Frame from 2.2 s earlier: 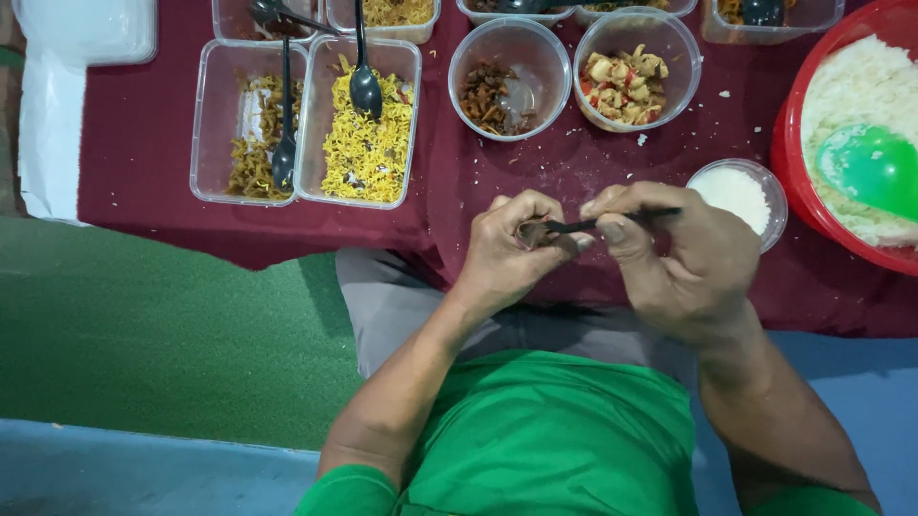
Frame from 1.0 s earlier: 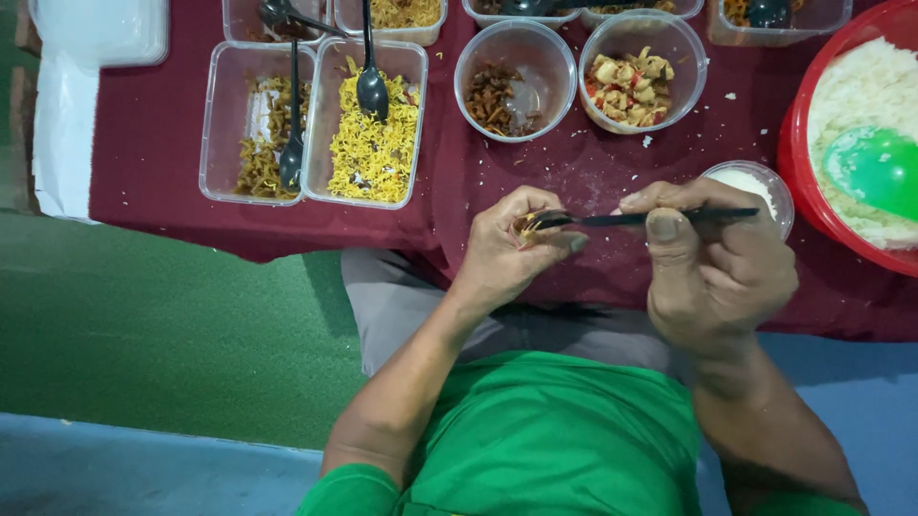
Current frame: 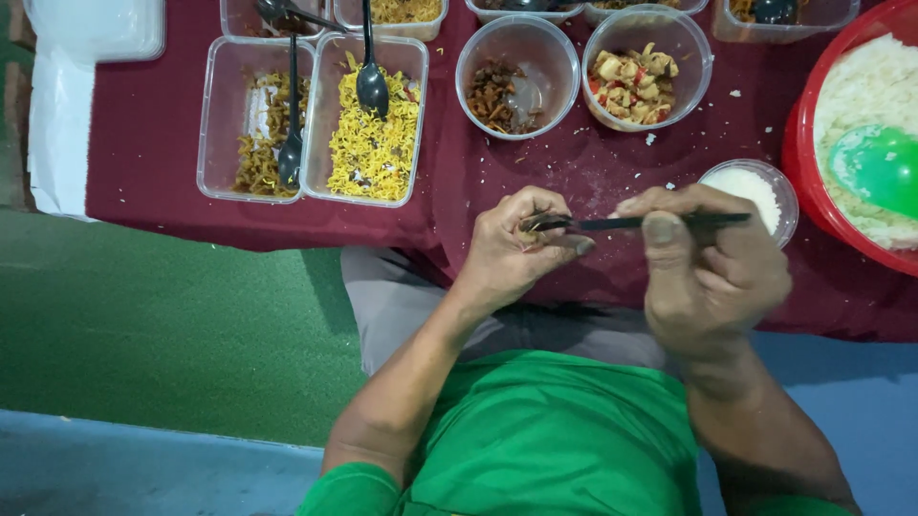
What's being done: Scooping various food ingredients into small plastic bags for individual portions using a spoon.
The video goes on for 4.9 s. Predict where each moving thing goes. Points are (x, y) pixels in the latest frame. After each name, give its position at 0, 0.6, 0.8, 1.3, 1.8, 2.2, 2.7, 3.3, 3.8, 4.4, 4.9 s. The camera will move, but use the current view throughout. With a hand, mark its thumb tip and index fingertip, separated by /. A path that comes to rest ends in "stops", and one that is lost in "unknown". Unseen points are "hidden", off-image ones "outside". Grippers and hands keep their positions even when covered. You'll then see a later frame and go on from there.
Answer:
black plastic spork: (628, 222) (622, 224) (691, 219) (779, 122) (701, 126) (614, 199) (638, 214) (637, 212) (763, 53) (658, 57) (698, 44)
left hand: (587, 247)/(565, 223) (588, 247)/(564, 227) (590, 247)/(565, 222) (593, 246)/(571, 217) (591, 248)/(568, 196) (582, 243)/(561, 180) (583, 244)/(563, 206) (590, 246)/(567, 208) (595, 247)/(570, 223) stops
right hand: (656, 210)/(657, 209) (649, 211)/(645, 209) (728, 204)/(716, 209) (849, 95)/(833, 118) (734, 96)/(738, 101) (636, 183)/(640, 175) (657, 198)/(661, 195) (668, 194)/(670, 191) (819, 17)/(816, 27) (664, 34)/(676, 41) (741, 6)/(735, 30)

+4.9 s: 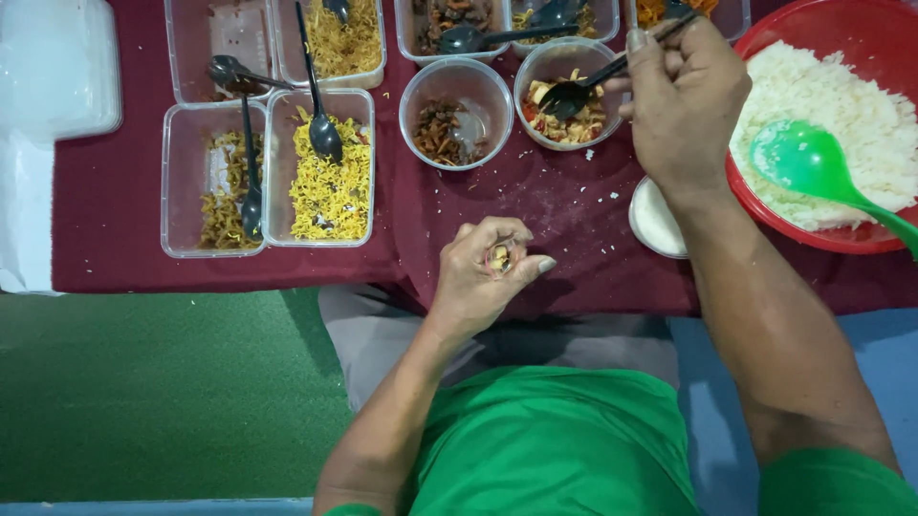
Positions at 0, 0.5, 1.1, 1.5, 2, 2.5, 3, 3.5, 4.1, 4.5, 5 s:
black plastic spork: (610, 69) (620, 68) (618, 70) (615, 73) (629, 66) (608, 78) (622, 70) (633, 67) (633, 69) (621, 78) (618, 83)
right hand: (639, 33)/(638, 54) (653, 33)/(651, 44) (646, 33)/(644, 49) (648, 34)/(646, 53) (666, 26)/(667, 47) (630, 42)/(626, 56) (656, 31)/(660, 43) (674, 24)/(674, 42) (666, 32)/(665, 42) (641, 42)/(643, 52) (641, 41)/(640, 56)

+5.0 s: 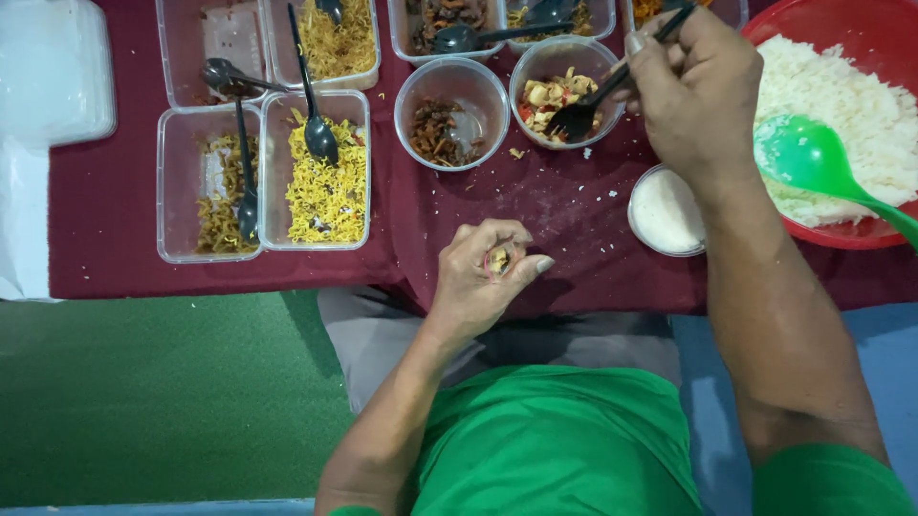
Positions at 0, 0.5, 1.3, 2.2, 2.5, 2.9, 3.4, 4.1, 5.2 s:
black plastic spork: (614, 80) (629, 72) (637, 80) (563, 188) (548, 199) (560, 233) (572, 246) (561, 251) (619, 90)
left hand: (545, 259)/(525, 244) (548, 259)/(526, 243) (544, 256)/(521, 239) (541, 258)/(513, 222) (540, 258)/(512, 222) (539, 261)/(516, 235) (537, 261)/(515, 238) (532, 262)/(520, 243) (529, 254)/(524, 246)
right hand: (636, 38)/(635, 53) (664, 30)/(659, 42) (674, 32)/(666, 48) (582, 144)/(580, 151) (556, 175)/(556, 180) (567, 231)/(572, 218) (585, 244)/(594, 229) (581, 244)/(586, 233) (649, 58)/(653, 58)

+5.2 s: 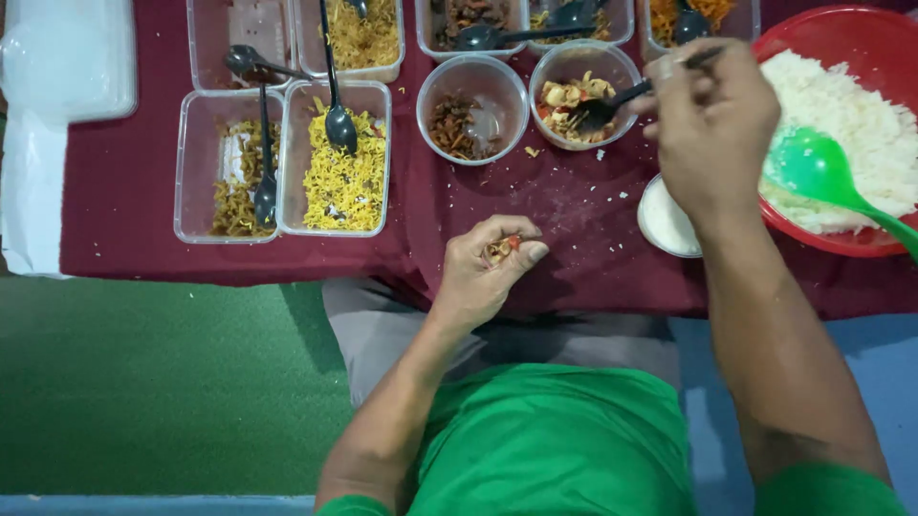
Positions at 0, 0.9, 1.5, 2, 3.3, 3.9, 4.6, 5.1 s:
small zip bag of food: (501, 249) (506, 251) (506, 250) (504, 254) (502, 254) (506, 259) (515, 269) (563, 231)
left hand: (541, 247)/(536, 240) (547, 254)/(537, 237) (547, 254)/(537, 236) (535, 258)/(535, 238) (541, 257)/(537, 235) (549, 273)/(530, 199) (557, 286)/(539, 193) (552, 261)/(550, 230)
right hand: (667, 61)/(670, 62) (683, 61)/outside (580, 240)/(550, 219) (550, 253)/(517, 241) (550, 251)/(517, 240) (543, 246)/(529, 226) (535, 246)/(524, 251) (603, 208)/(592, 213)

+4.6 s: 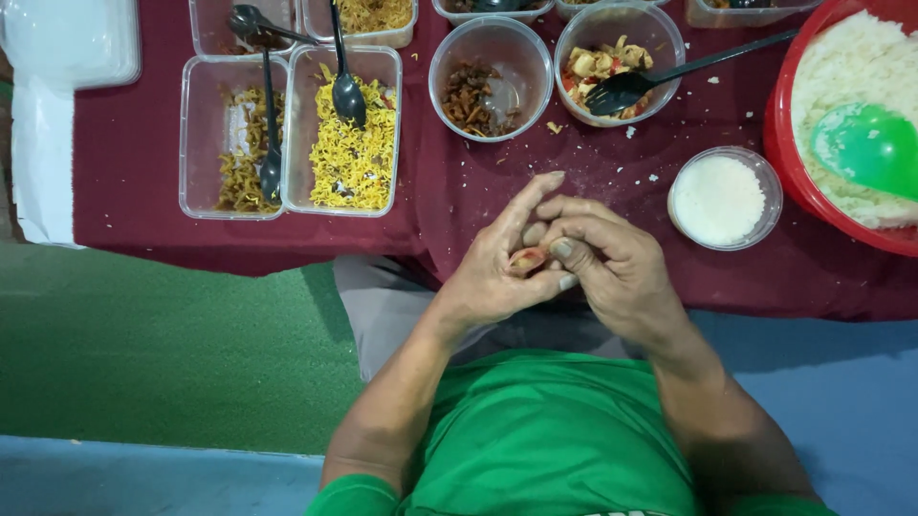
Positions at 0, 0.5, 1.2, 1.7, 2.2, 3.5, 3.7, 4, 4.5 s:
small zip bag of food: (529, 259) (584, 220) (573, 229) (564, 225) (559, 234) (589, 246) (604, 244) (616, 226) (623, 223)
left hand: (574, 278)/(560, 176) (570, 251)/(570, 218) (554, 231)/(556, 216) (542, 218)/(551, 211) (543, 217)/(549, 210) (557, 224)/(562, 221) (558, 224)/(562, 222) (561, 226)/(565, 222) (565, 226)/(570, 222)
right hand: (552, 237)/(540, 240) (631, 197)/(617, 202) (607, 207)/(601, 211) (598, 210)/(590, 202) (593, 220)/(581, 218) (575, 256)/(582, 225) (597, 252)/(597, 224) (608, 239)/(628, 202) (598, 264)/(622, 239)

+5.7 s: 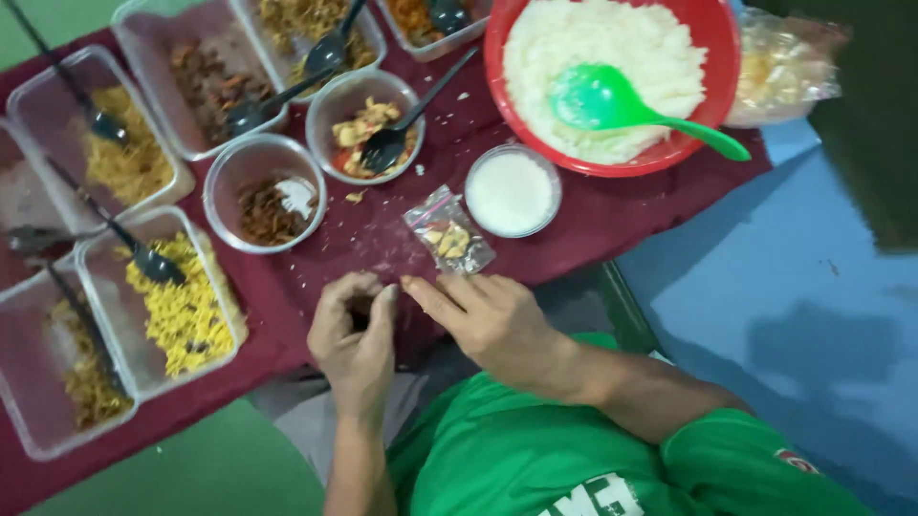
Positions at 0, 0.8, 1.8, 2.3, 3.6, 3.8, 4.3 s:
left hand: (384, 287)/(377, 285) (377, 284)/(381, 275) (378, 286)/(382, 280) (380, 286)/(383, 280) (268, 320)/(318, 278) (327, 302)/(334, 292) (322, 296)/(329, 292)
right hand: (423, 300)/(422, 293) (854, 39)/(867, 15) (793, 38)/(840, 15) outside/(875, 6) (371, 284)/(358, 279) (368, 265)/(358, 260) (363, 284)/(351, 265)

